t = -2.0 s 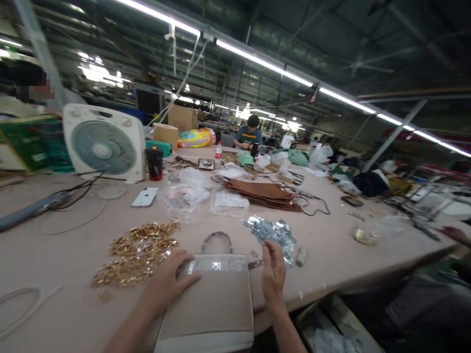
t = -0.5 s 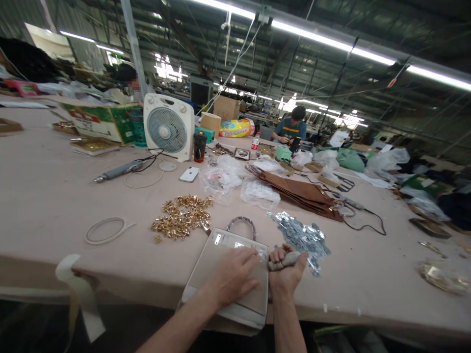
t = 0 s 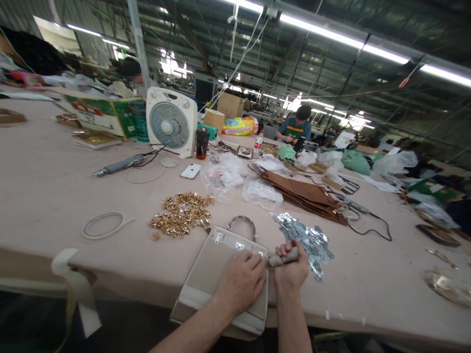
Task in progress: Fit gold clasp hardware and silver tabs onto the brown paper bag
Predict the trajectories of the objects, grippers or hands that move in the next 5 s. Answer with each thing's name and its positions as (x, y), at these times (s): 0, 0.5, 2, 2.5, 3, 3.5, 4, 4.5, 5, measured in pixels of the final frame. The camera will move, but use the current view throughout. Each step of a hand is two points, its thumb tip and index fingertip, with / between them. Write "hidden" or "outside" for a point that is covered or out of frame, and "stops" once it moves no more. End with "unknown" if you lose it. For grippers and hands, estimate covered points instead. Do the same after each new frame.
hand tool with tape-wrapped handle: (283, 258) (272, 242) (265, 245) (267, 251) (265, 255) (261, 248) stops
left hand: (266, 279)/(266, 268) (265, 275)/(265, 267) (262, 274)/(262, 268) (267, 274)/(262, 246) (267, 275)/(262, 247) (263, 273)/(262, 241) (267, 274)/(258, 242) (266, 275)/(260, 244) (238, 261)/(237, 241)
right hand: (298, 243)/(292, 242) (283, 221)/(277, 228) (275, 235)/(269, 244) (278, 243)/(270, 251) (275, 248)/(266, 259) (265, 234)/(261, 247) (278, 229)/(273, 244) (269, 228)/(268, 244) (277, 227)/(274, 240)

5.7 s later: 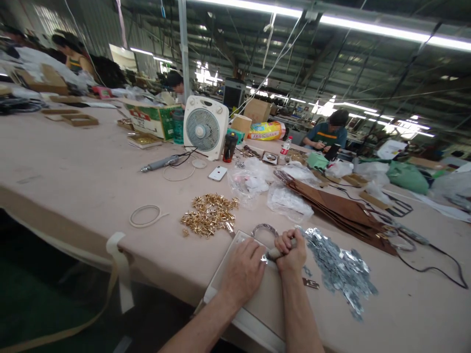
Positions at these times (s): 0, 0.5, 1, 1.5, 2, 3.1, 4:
hand tool with tape-wrapped handle: (281, 250) (278, 250) (275, 253) (273, 261) (279, 263) (272, 247) (268, 250)
left hand: (264, 262)/(268, 253) (262, 259)/(266, 255) (261, 259)/(264, 255) (260, 258)/(261, 257) (272, 275)/(269, 250) (272, 274)/(264, 243) (273, 280)/(268, 252)
right hand: (297, 229)/(290, 237) (292, 228)/(285, 237) (287, 232)/(281, 243) (267, 253)/(267, 262) (298, 251)/(288, 261) (283, 226)/(278, 237) (278, 229)/(273, 241)

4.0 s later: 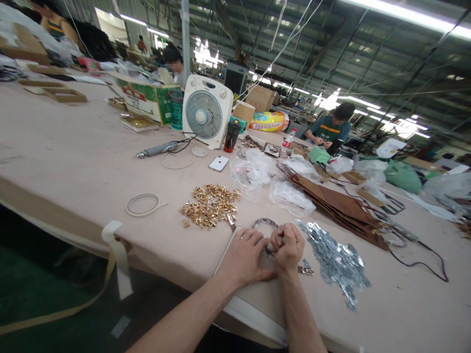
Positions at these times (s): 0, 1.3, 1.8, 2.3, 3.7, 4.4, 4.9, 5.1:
right hand: (287, 225)/(281, 236) (276, 232)/(272, 247) (286, 228)/(282, 242) (282, 228)/(279, 245) (277, 212)/(275, 224) (279, 214)/(277, 226) (274, 215)/(272, 227) (276, 213)/(274, 224)

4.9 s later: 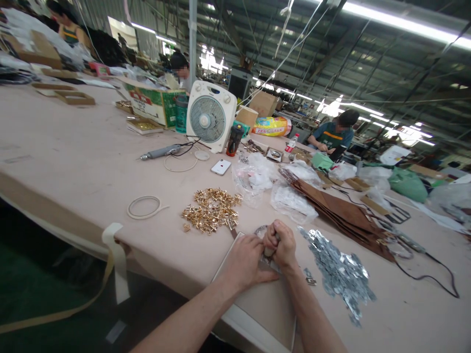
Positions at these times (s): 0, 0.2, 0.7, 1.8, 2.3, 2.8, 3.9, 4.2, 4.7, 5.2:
beige handbag with ring handle: (256, 291) (257, 291) (254, 292) (257, 294) (256, 295) (254, 294) (246, 282) (246, 282) (246, 283) (248, 287)
hand tool with tape-wrapped handle: (272, 246) (272, 245) (271, 247) (269, 253) (266, 256) (265, 256) (252, 234) (249, 234) (241, 237) (254, 250)
left hand: (277, 278)/(271, 251) (277, 278)/(270, 250) (274, 272)/(268, 255) (274, 275)/(269, 252) (273, 277)/(268, 254) (273, 276)/(269, 247) (240, 253)/(243, 252) (240, 253)/(242, 253) (239, 258)/(243, 239) (254, 268)/(246, 244)

